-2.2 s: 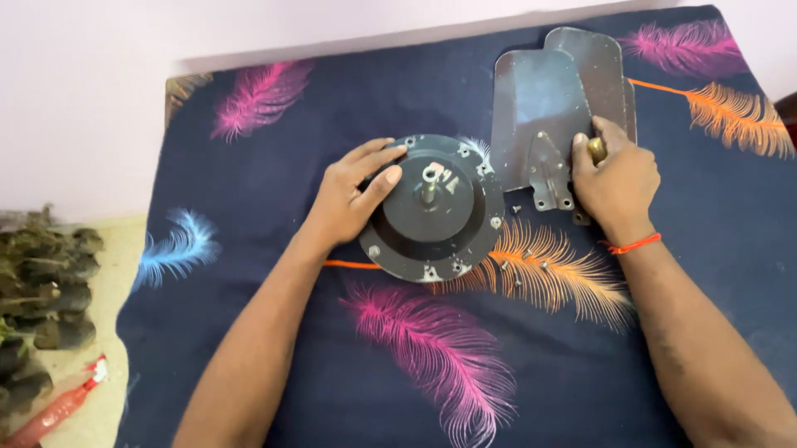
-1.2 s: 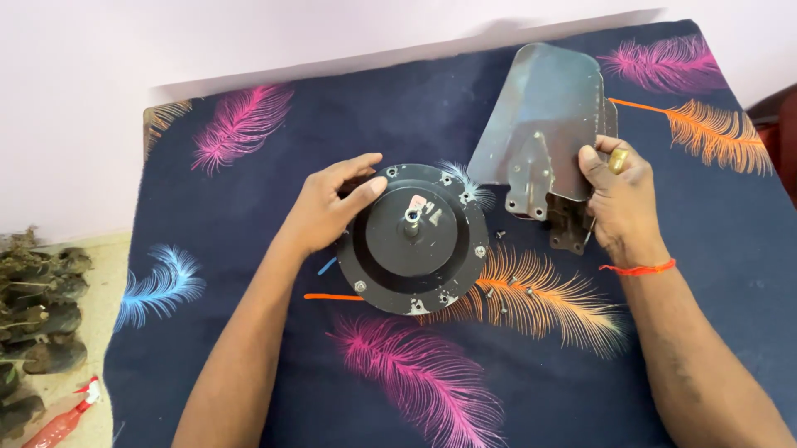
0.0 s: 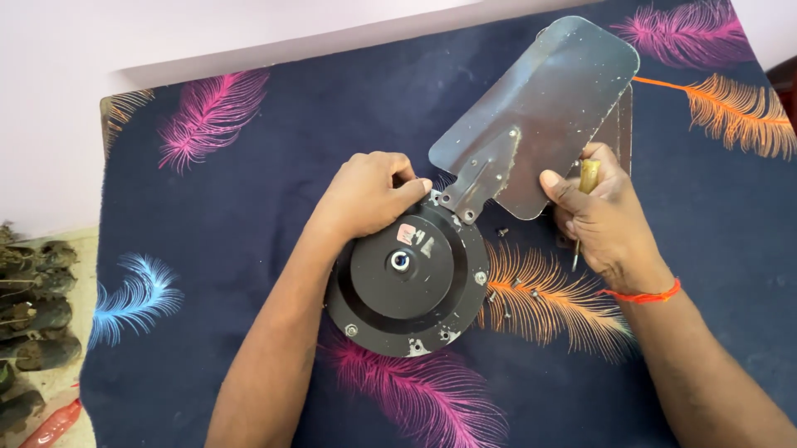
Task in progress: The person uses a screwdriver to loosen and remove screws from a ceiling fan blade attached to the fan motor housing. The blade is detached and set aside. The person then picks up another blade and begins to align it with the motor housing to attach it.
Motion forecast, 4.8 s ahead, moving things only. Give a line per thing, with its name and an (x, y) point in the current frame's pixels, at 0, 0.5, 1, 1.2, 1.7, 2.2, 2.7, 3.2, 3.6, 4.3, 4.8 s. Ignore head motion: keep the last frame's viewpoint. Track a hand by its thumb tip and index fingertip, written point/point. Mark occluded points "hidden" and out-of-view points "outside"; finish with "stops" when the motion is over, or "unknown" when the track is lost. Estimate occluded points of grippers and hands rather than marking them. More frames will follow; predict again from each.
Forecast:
dark metal fan blade: (534, 117) (527, 117) (524, 122) (523, 123) (518, 132) (515, 131) (511, 133) (506, 133) (507, 129) (532, 125) (535, 128)
yellow-handled screwdriver: (585, 193) (579, 193) (577, 194) (583, 194) (597, 187) (594, 180) (591, 177) (588, 177) (593, 173) (607, 186) (610, 185)
right hand: (548, 174)/(561, 155) (539, 174)/(558, 155) (533, 176)/(548, 160) (538, 177)/(550, 158) (548, 173)/(543, 161) (547, 171)/(540, 157) (547, 172)/(547, 151) (546, 174)/(559, 147) (548, 174)/(566, 145) (560, 180)/(579, 152) (563, 180)/(584, 152)

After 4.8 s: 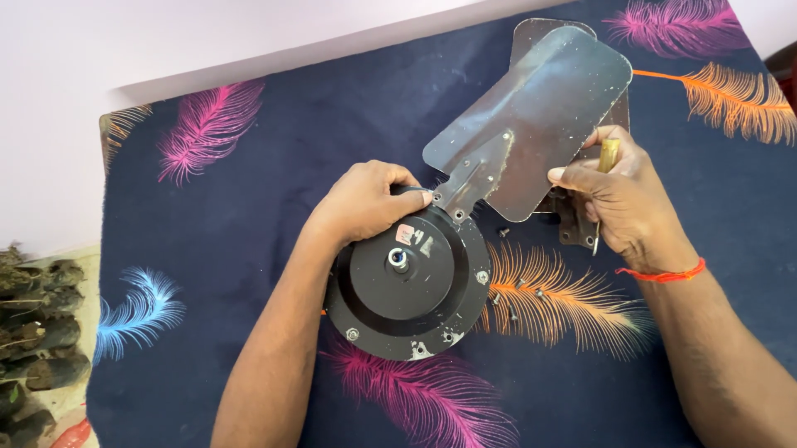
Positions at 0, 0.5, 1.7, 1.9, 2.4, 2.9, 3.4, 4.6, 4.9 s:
dark metal fan blade: (528, 123) (524, 125) (515, 122) (514, 123) (515, 123) (520, 120) (517, 123) (511, 130) (505, 128)
yellow-handled screwdriver: (605, 175) (605, 176) (602, 175) (602, 175) (602, 174) (603, 173) (602, 175) (511, 266) (505, 225)
right hand: (558, 173)/(578, 145) (556, 172)/(575, 144) (553, 167)/(574, 139) (552, 168)/(573, 138) (551, 167)/(574, 138) (552, 168)/(573, 138) (552, 168)/(572, 137) (514, 263)/(509, 251) (468, 221)/(459, 206)

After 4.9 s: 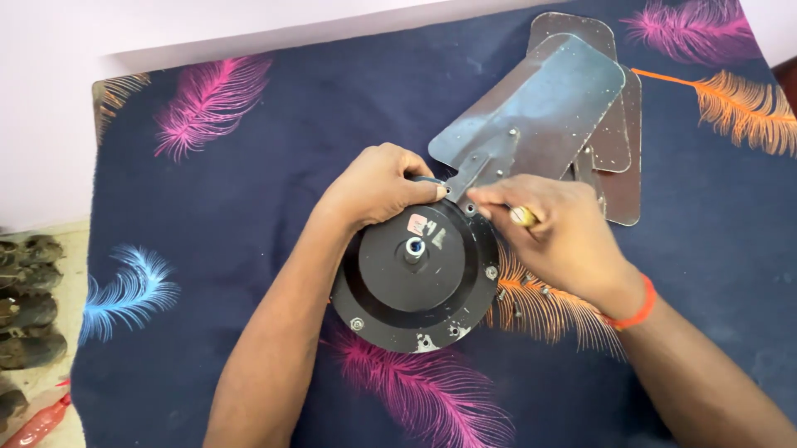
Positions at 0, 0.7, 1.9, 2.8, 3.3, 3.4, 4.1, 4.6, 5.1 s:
dark metal fan blade: (528, 119) (517, 122) (520, 125) (510, 113) (511, 112) (511, 113) (527, 100) (527, 102) (527, 111)
yellow-handled screwdriver: (526, 217) (473, 205) (481, 191) (492, 138) (469, 137) (469, 137) (466, 140) (469, 141) (452, 151)
right hand: (487, 210)/(479, 194) (466, 196)/(442, 186) (450, 200)/(448, 178) (467, 140)/(516, 100) (472, 147)/(494, 96) (467, 141)/(490, 98) (469, 154)/(485, 111) (471, 146)/(488, 100) (452, 163)/(461, 121)

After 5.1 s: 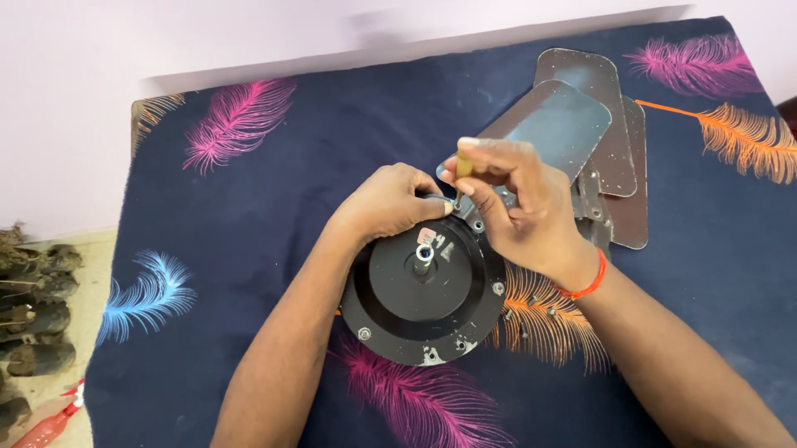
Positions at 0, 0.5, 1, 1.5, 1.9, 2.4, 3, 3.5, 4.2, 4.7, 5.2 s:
yellow-handled screwdriver: (463, 172) (479, 161) (474, 166) (475, 165) (477, 164) (468, 173) (473, 164) (473, 168) (467, 168) stops
right hand: (463, 183)/(472, 144) (468, 172)/(497, 125) (472, 175)/(482, 123) (481, 178)/(486, 131) (477, 177)/(488, 128) (459, 182)/(467, 136) (475, 175)/(478, 121) (467, 177)/(476, 126) (470, 182)/(473, 129) (455, 182)/(462, 137) (463, 179)/(465, 133)

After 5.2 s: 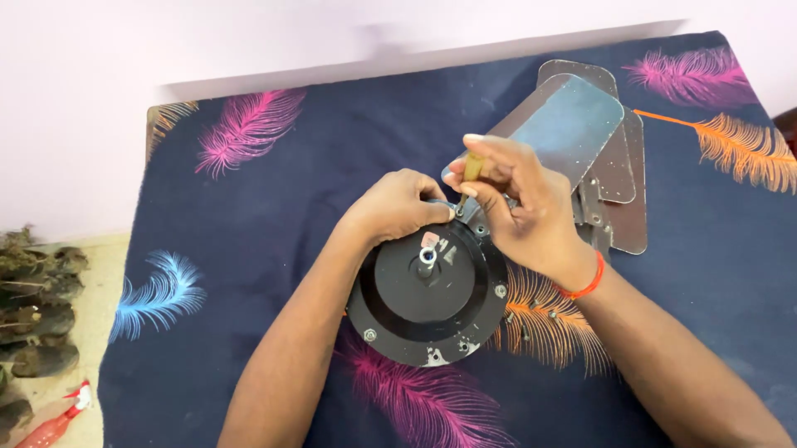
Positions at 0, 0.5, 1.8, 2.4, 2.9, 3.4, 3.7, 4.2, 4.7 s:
dark metal fan blade: (542, 139) (537, 146) (538, 144) (538, 146) (538, 147) (536, 148) (533, 152) stops
yellow-handled screwdriver: (471, 175) (471, 178) (482, 170) (481, 170) (479, 171) (474, 171) (477, 176) (479, 180) (534, 188)
right hand: (469, 182)/(472, 137) (466, 188)/(466, 140) (469, 179)/(489, 124) (467, 183)/(488, 128) (465, 183)/(481, 129) (458, 185)/(475, 128) (461, 185)/(483, 140) (467, 185)/(490, 140) (502, 204)/(510, 153)

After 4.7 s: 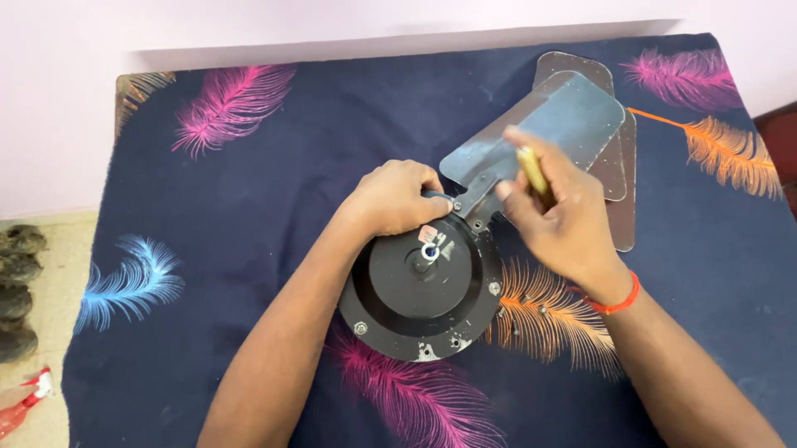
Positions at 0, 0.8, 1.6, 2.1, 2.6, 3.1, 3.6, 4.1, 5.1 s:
dark metal fan blade: (536, 143) (539, 147) (557, 154) (549, 155) (552, 160) (552, 160) (549, 158) (558, 165) (558, 165)
yellow-handled screwdriver: (536, 175) (531, 241) (522, 253) (506, 250) (505, 253) (508, 254) (518, 252) (543, 298) (513, 232)
right hand: (502, 191)/(513, 138) (515, 242)/(503, 214) (514, 252)/(501, 211) (524, 236)/(489, 202) (521, 240)/(491, 205) (526, 240)/(491, 205) (527, 245)/(501, 207) (544, 311)/(537, 292) (516, 242)/(487, 221)

